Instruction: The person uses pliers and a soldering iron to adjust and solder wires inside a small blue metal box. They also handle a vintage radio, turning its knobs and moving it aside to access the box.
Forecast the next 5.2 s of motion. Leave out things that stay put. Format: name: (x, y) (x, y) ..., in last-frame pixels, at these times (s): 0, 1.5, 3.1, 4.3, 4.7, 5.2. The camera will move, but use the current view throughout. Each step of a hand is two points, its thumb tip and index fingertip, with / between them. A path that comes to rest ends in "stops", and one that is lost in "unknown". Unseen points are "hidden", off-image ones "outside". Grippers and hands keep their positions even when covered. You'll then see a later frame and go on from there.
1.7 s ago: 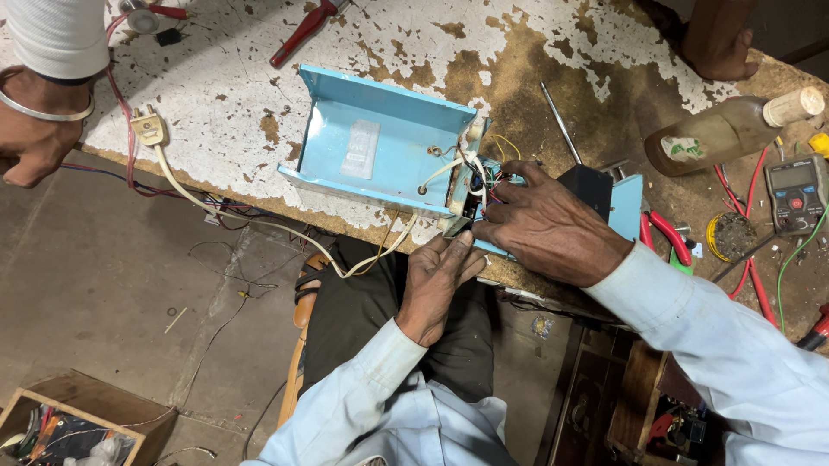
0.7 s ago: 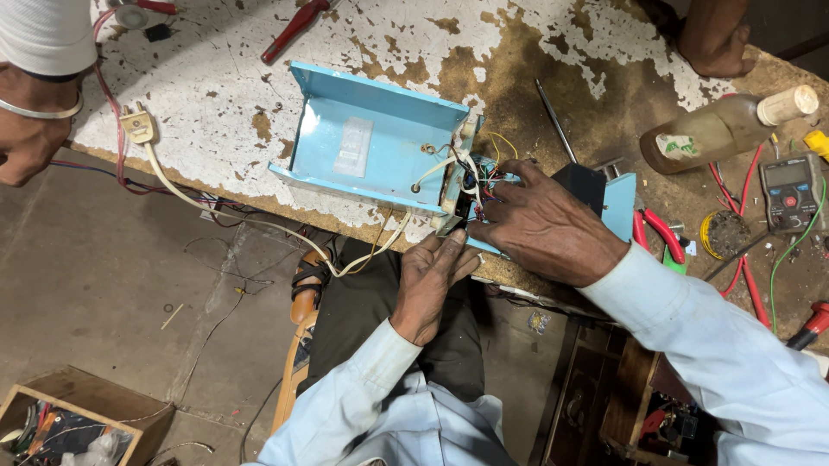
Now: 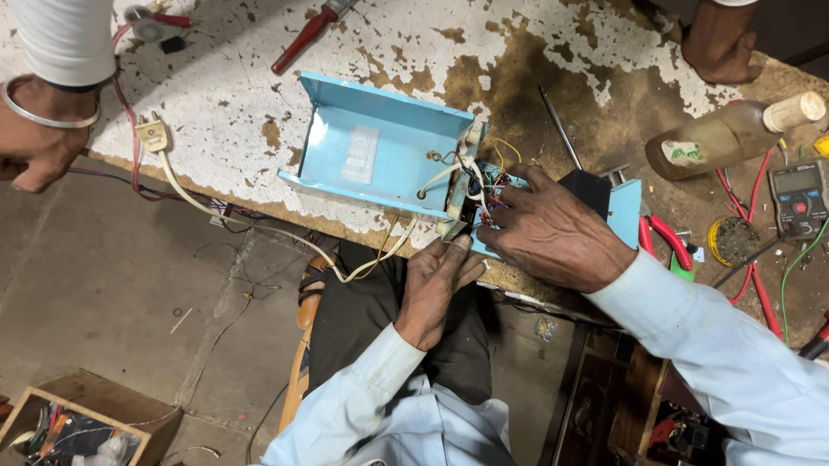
blue metal box chassis with speaker and wiring: (557, 217) (554, 216) hidden (564, 239) stops
left hand: (463, 241)/(475, 239) (460, 238)/(475, 238) (483, 265)/(488, 273) (467, 259)/(481, 271) stops
right hand: (504, 242)/(487, 232) (500, 244)/(487, 234) (516, 264)/(459, 253) (508, 270)/(489, 254) stops

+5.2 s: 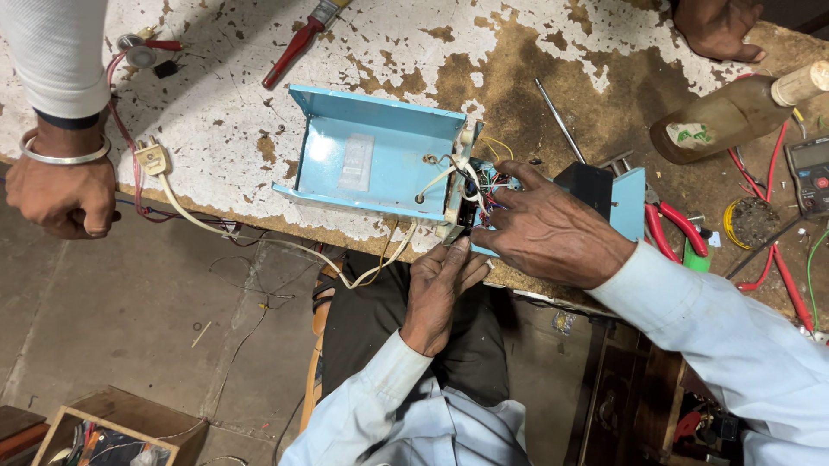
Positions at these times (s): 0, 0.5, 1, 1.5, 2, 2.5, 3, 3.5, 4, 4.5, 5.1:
red-handled long-nose pliers: (662, 216) (662, 216) (662, 216) (662, 216) (646, 206) (703, 192) (713, 151) (652, 237) (531, 218) (525, 218) (528, 210)
blue metal box chassis with speaker and wiring: (557, 212) (553, 213) (557, 206) (540, 210) (537, 209) (549, 216) (549, 214) (546, 224) (536, 223) stops
left hand: (461, 242)/(478, 251) (460, 242)/(475, 251) (465, 239)/(475, 249) (470, 249)/(450, 266) (475, 247)/(461, 249) (481, 256)/(478, 246) (484, 256)/(480, 236) (484, 256)/(481, 238) (484, 254)/(481, 233) (485, 253)/(480, 236) (482, 253)/(477, 242)
right hand: (501, 244)/(477, 233) (500, 246)/(487, 234) (497, 241)/(491, 231) (692, 306)/(732, 269) (665, 256)/(688, 213) (729, 223)/(772, 189) (777, 131)/(786, 112) (706, 241)/(766, 169) (559, 236)/(558, 168) (558, 213)/(553, 170) (568, 205)/(555, 147)

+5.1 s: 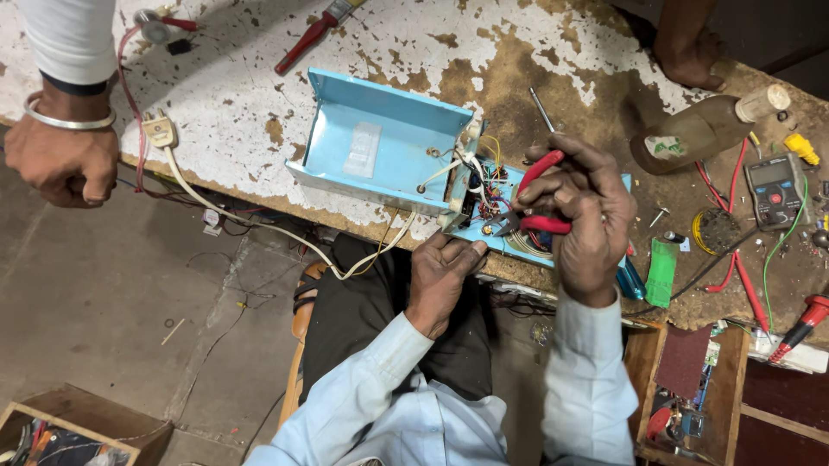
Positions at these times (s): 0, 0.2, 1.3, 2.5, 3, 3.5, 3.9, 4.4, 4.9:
red-handled long-nose pliers: (528, 203) (528, 204) (526, 218) (718, 298) (672, 277) (645, 262) (694, 317) (455, 318) (459, 289)
blue metal box chassis with speaker and wiring: (534, 216) (537, 217) (542, 222) (543, 219) (546, 218) (543, 214) (543, 218) (553, 220) (549, 221)
blue U-shaped metal box cover: (382, 145) (382, 145) (382, 145) (395, 147) (395, 147) (393, 145) (392, 145) (402, 149) (394, 152)
left hand: (481, 247)/(476, 237) (484, 248)/(480, 235) (483, 238)/(464, 246) (473, 246)/(463, 248) (473, 246)/(466, 249) (475, 244)/(468, 245) (469, 243)/(472, 246) (455, 241)/(477, 238) (437, 244)/(477, 256)
right hand: (569, 194)/(560, 140) (570, 194)/(554, 146) (569, 196)/(556, 176) (794, 324)/(801, 320) (716, 300)/(727, 299) (624, 284)/(659, 270) (670, 315)/(691, 308) (464, 318)/(415, 307) (467, 284)/(437, 280)

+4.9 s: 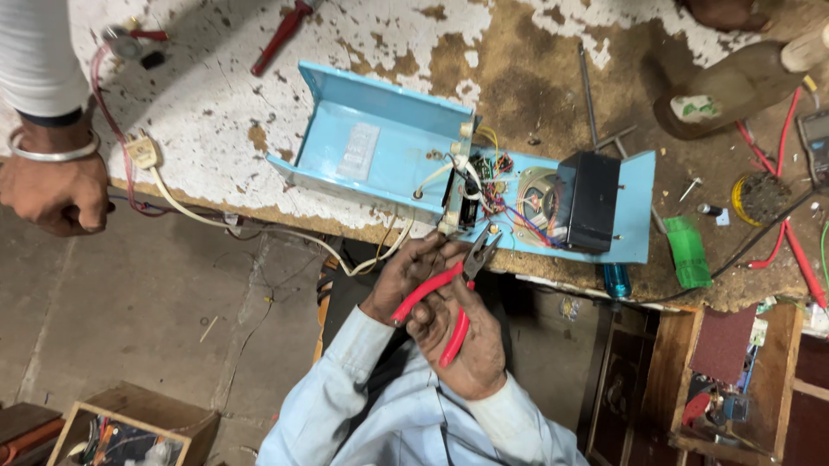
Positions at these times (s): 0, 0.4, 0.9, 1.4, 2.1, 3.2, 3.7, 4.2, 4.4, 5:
red-handled long-nose pliers: (456, 285) (457, 276) (477, 289) (482, 293) (467, 276) (498, 307) (482, 293) (491, 294) (490, 294) (474, 295)
blue metal box chassis with speaker and wiring: (551, 203) (555, 204) (547, 202) (550, 198) (550, 192) (551, 204) (546, 193) (545, 193) (545, 190) (540, 190)
left hand: (431, 238)/(475, 246) (423, 236)/(423, 274) (424, 236)/(461, 239) (425, 235)/(459, 240) (428, 231)/(465, 238) (463, 243)/(471, 242) (460, 242)/(470, 237) (464, 239)/(473, 233) (463, 237)/(473, 231) (456, 242)/(465, 238)
right hand: (465, 280)/(431, 278) (470, 268)/(432, 272) (485, 277)/(455, 306) (491, 283)/(441, 306) (481, 267)/(439, 287) (507, 292)/(457, 332) (491, 282)/(445, 315) (500, 282)/(444, 317) (497, 283)/(451, 317) (488, 283)/(450, 301)

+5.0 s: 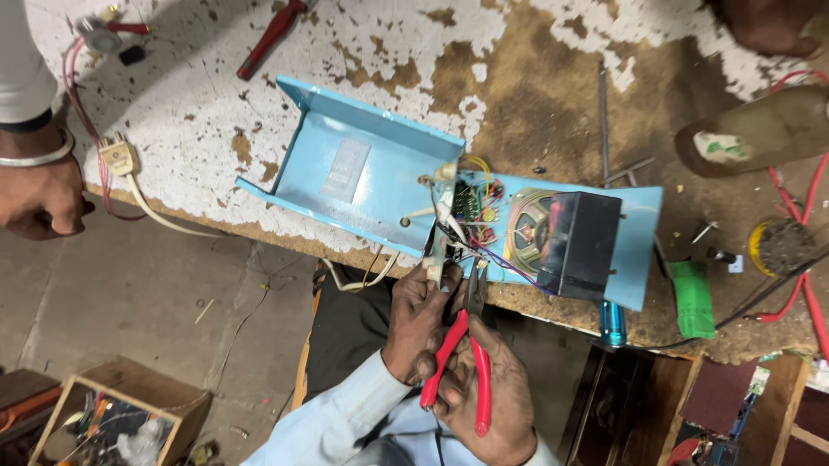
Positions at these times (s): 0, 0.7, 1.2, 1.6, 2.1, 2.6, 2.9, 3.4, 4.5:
red-handled long-nose pliers: (468, 334) (714, 314) (718, 300) stops
blue metal box chassis with speaker and wiring: (547, 237) (545, 253) (550, 260) (550, 260) (560, 258) (562, 253) (564, 255) (561, 250) (544, 251)
blue U-shaped metal box cover: (360, 168) (360, 185) (356, 168) stops
left hand: (453, 273)/(462, 267) (450, 282)/(452, 285) (404, 357)/(404, 355) (406, 382)/(397, 364) (481, 285)/(491, 267) (486, 275)/(493, 259) (461, 294)/(484, 284) (453, 297)/(477, 288) (458, 288)/(474, 280)
right hand: (484, 320)/(441, 339) (686, 320)/(722, 334) (568, 342)/(591, 331) (509, 298)/(519, 283) (508, 278)/(519, 270) (506, 281)/(522, 273) (499, 280)/(518, 270) stops

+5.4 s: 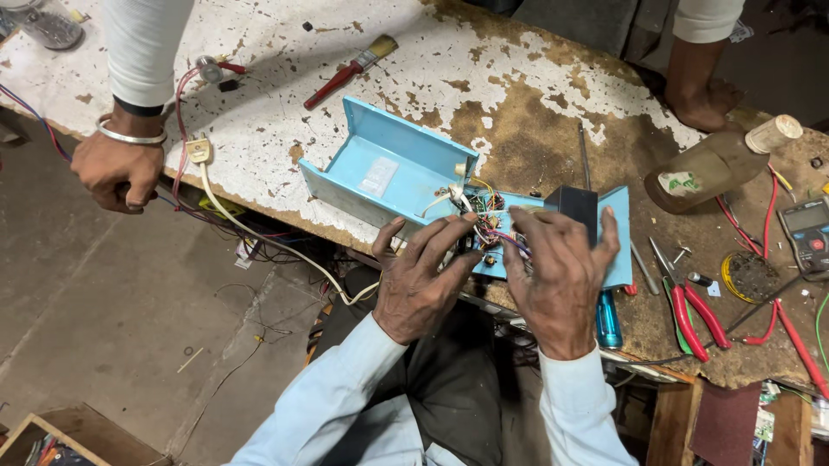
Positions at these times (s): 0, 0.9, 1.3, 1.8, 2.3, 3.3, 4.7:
blue metal box chassis with speaker and wiring: (535, 233) (534, 240) (531, 242) (532, 242) (528, 246) (536, 243) (521, 243)
left hand: (465, 269)/(476, 255) (474, 279)/(479, 261) (410, 330)/(410, 312) (382, 432)/(395, 408) (417, 377)/(424, 359) (462, 311)/(458, 293) (475, 285)/(476, 270)
right hand: (503, 243)/(511, 214) (483, 261)/(483, 266) (484, 272)/(492, 280) (485, 273)/(493, 280) (490, 276)/(501, 282) (492, 279)/(501, 272) (576, 293)/(611, 299)

